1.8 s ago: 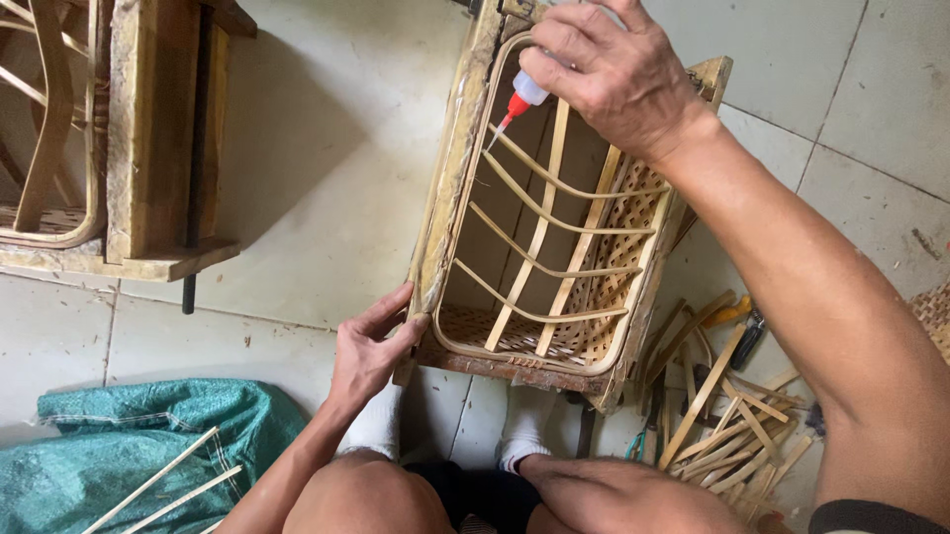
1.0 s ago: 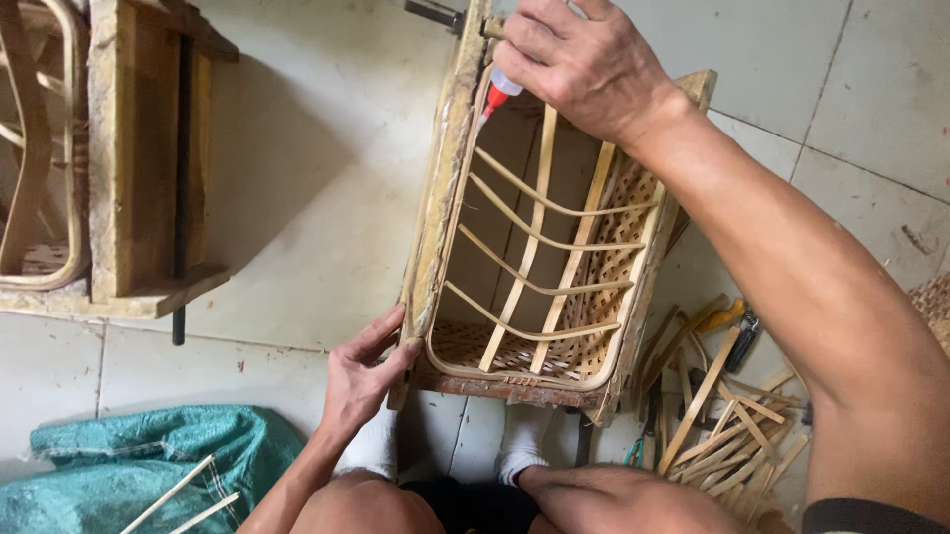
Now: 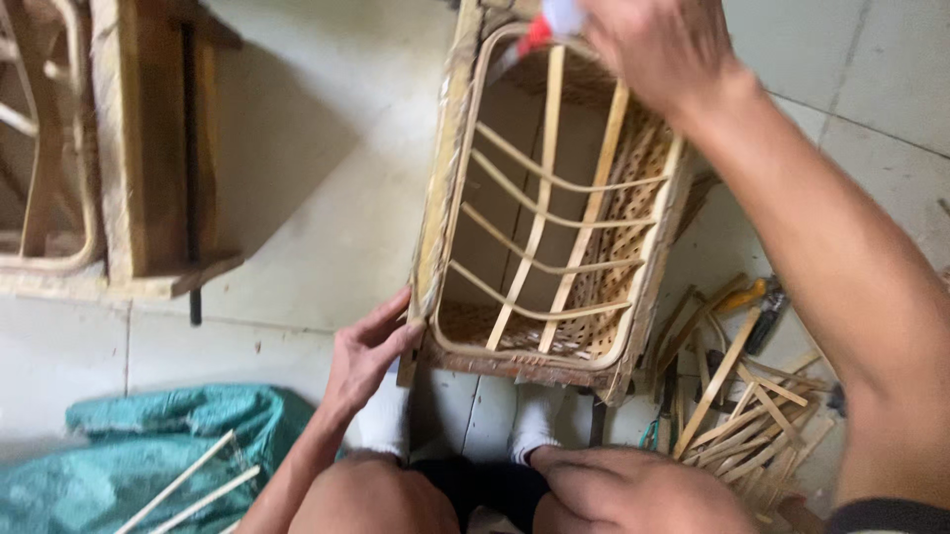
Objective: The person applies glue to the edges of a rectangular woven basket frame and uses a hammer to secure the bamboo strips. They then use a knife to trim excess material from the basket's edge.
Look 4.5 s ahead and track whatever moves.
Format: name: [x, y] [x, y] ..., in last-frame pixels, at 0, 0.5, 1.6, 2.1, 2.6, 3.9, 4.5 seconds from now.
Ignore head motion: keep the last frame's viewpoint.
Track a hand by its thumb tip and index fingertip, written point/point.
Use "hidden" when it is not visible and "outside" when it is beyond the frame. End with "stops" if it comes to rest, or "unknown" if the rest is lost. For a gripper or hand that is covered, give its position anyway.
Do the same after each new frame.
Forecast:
glue bottle with red cap: [555, 19] [485, 206] [458, 250] [613, 86] [582, 65] [610, 49] [659, 71]
right hand: [560, 19]/[572, 8] [500, 183]/[483, 180] [470, 230]/[448, 226] [618, 105]/[626, 72] [604, 77]/[603, 46] [619, 67]/[630, 39] [669, 81]/[682, 66]

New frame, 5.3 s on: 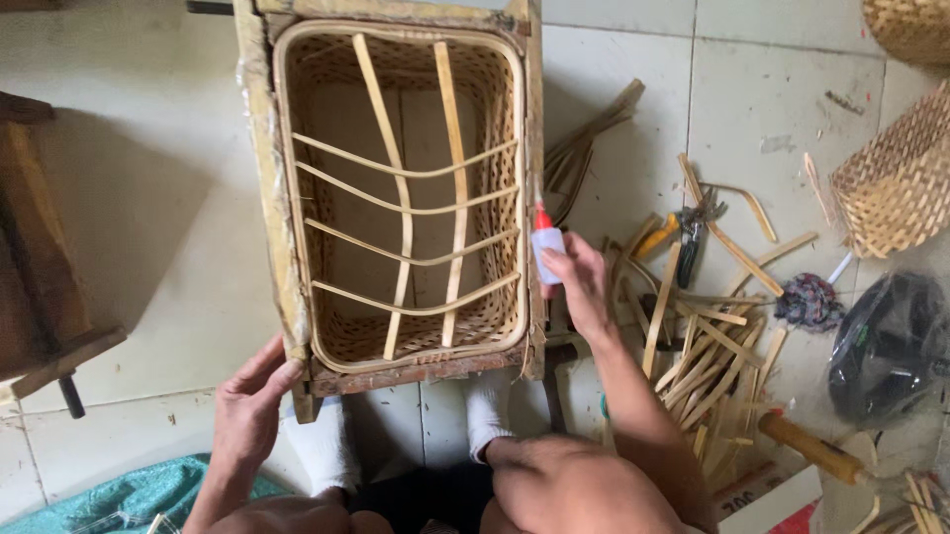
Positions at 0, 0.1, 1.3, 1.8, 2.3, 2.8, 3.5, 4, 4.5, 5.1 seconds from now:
woven basket in wooden frame: [407, 200] [401, 197] [406, 207] [403, 214] [413, 223] [417, 229] [416, 232] [430, 221] stops
glue bottle with red cap: [548, 248] [542, 233] [560, 290] [539, 367] [539, 374] [547, 363] [553, 365] [481, 360] [500, 363] [495, 363]
left hand: [294, 368]/[288, 333] [291, 368]/[286, 334] [291, 366]/[285, 335] [341, 387]/[286, 327] [346, 389]/[289, 327] [351, 389]/[293, 324] [349, 389]/[297, 329] [342, 376]/[300, 317] stops
right hand: [548, 251]/[541, 248] [543, 238]/[539, 242] [557, 297]/[554, 278] [535, 369]/[534, 366] [533, 384]/[545, 356] [559, 372]/[556, 338] [566, 371]/[562, 341] [508, 361]/[494, 330] [524, 365]/[516, 334] [525, 368]/[513, 336]

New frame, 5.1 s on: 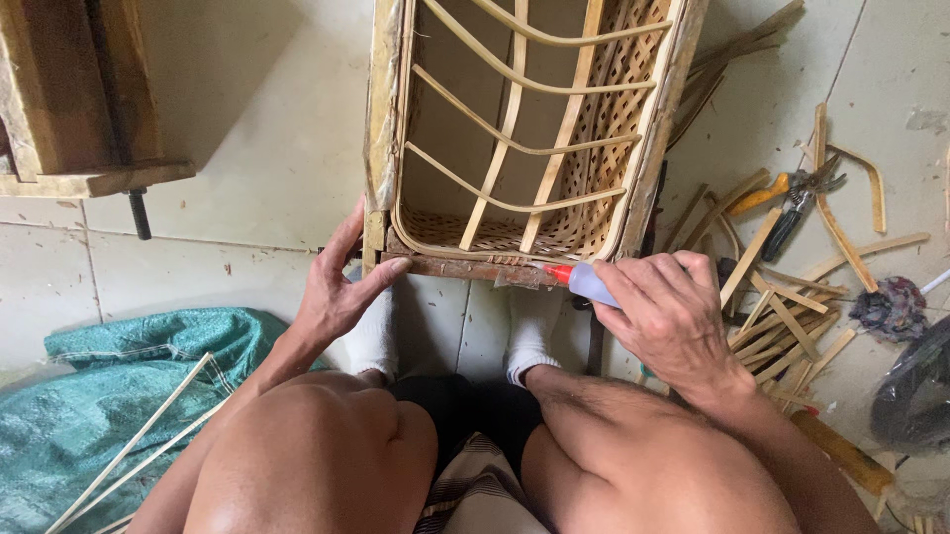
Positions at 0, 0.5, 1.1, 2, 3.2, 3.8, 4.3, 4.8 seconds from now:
woven basket in wooden frame: [522, 125] [533, 117] [542, 100] [497, 87] outside [487, 30] [468, 51] [498, 50]
glue bottle with red cap: [588, 282] [550, 270] [524, 263] [765, 116] hidden [769, 114] stops
left hand: [402, 267]/[371, 194] [406, 263]/[368, 193] [409, 261]/[371, 192] outside unknown
right hand: [599, 302]/[600, 263] [563, 282]/[560, 247] [538, 281]/[532, 242] [749, 95]/[773, 97] outside [566, 255]/[576, 266] [541, 270]/[551, 281] [561, 246]/[626, 185]

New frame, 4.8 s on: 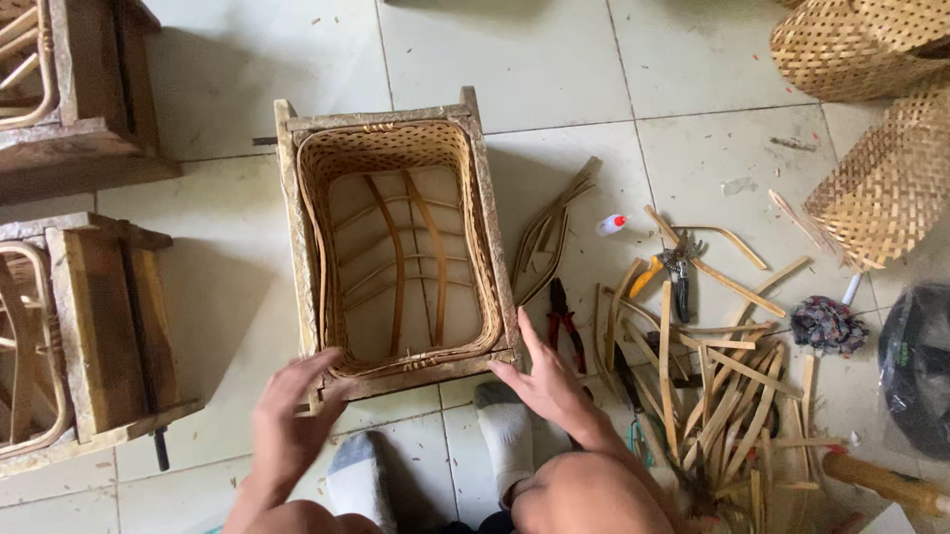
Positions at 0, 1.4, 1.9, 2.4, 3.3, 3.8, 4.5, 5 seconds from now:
woven basket in wooden frame: [398, 252] [410, 238] [421, 237] [422, 234] [404, 266] [398, 273] [392, 278] [408, 281]
knife with long wooden handle: [644, 420] [644, 420] [644, 420] [644, 420] [644, 420] [635, 386] [641, 407] [656, 436]
left hand: [344, 386]/[331, 351] [410, 387]/[395, 350] [433, 387]/[407, 330] [464, 370]/[460, 338] [453, 399]/[452, 356] [448, 399]/[444, 362] [450, 393]/[443, 354] [461, 396]/[454, 344]
right hand: [492, 363]/[523, 303] [512, 330]/[534, 315] [535, 316]/[535, 319] [554, 345]/[559, 311] [576, 417]/[585, 397] [619, 398]/[619, 391] [626, 398]/[638, 379] [620, 420]/[603, 383]

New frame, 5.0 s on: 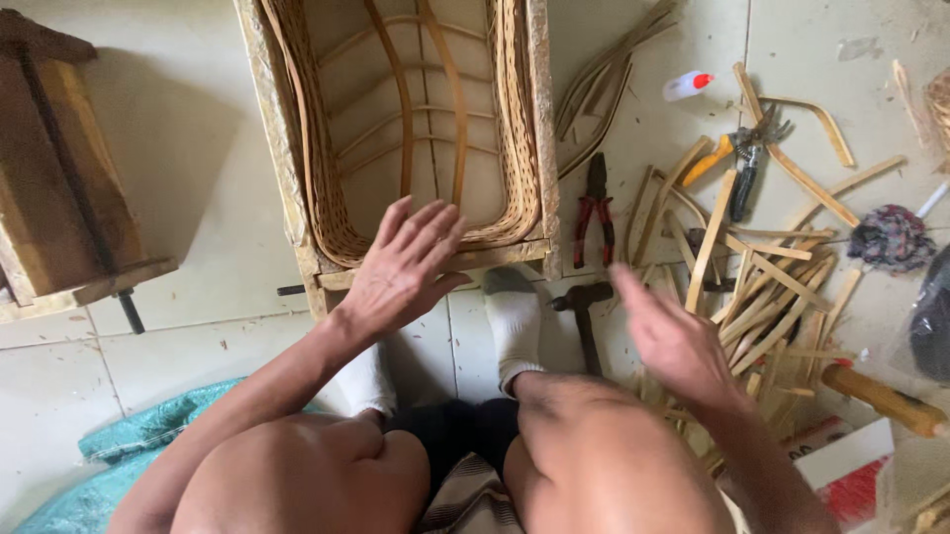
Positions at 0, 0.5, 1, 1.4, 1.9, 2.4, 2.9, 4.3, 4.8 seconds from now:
woven basket in wooden frame: [408, 131] [415, 129] [418, 126] [405, 117] [423, 107] [422, 108] [417, 109] [399, 67] [410, 74]
knife with long wooden handle: [683, 341] [662, 294] [634, 303] [588, 277] [454, 313] [437, 337] [417, 345] [229, 49] outside
left hand: [466, 278]/[463, 219] [474, 267]/[483, 221] [474, 268]/[485, 226] [318, 230]/[300, 189] [342, 248]/[314, 207] [370, 241]/[314, 190] [371, 238]/[312, 189] [367, 202]/[277, 156] [366, 201]/[292, 153]
right hand: [641, 317]/[630, 276] [602, 281]/[571, 238] [589, 298]/[565, 248] [557, 292]/[529, 231] [409, 307]/[392, 267] [385, 302]/[384, 266] [389, 312]/[377, 265] [310, 147]/[327, 133] outside/[300, 3]

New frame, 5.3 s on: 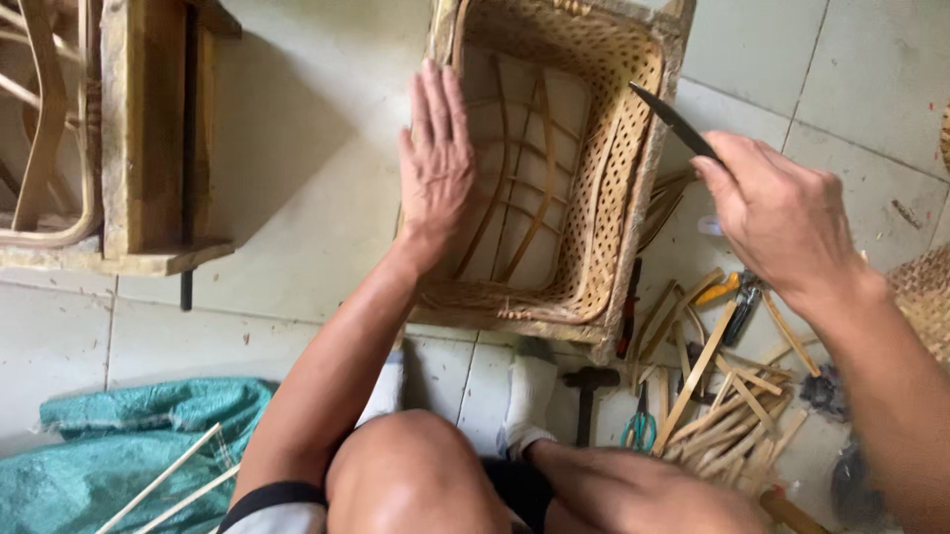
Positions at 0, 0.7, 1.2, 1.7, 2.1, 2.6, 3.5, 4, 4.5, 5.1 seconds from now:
woven basket in wooden frame: [537, 166] [534, 159] [536, 160] [530, 169] [511, 179] [509, 183] [511, 166] [517, 163] [519, 165] [525, 164]
knife with long wooden handle: [742, 171] outside outside [775, 7] [801, 64] [733, 39] [727, 240] [724, 215] [715, 244] [689, 251]
left hand: [437, 132]/[442, 72] [444, 117]/[424, 51] [433, 116]/[418, 43] [449, 134]/[397, 51] [520, 36]/outside [572, 63]/[538, 3] [629, 214]/[603, 176] [624, 210]/[605, 182] [621, 207]/[612, 191] [640, 228]/[609, 183]
right hand: [702, 162]/[702, 146] outside unknown

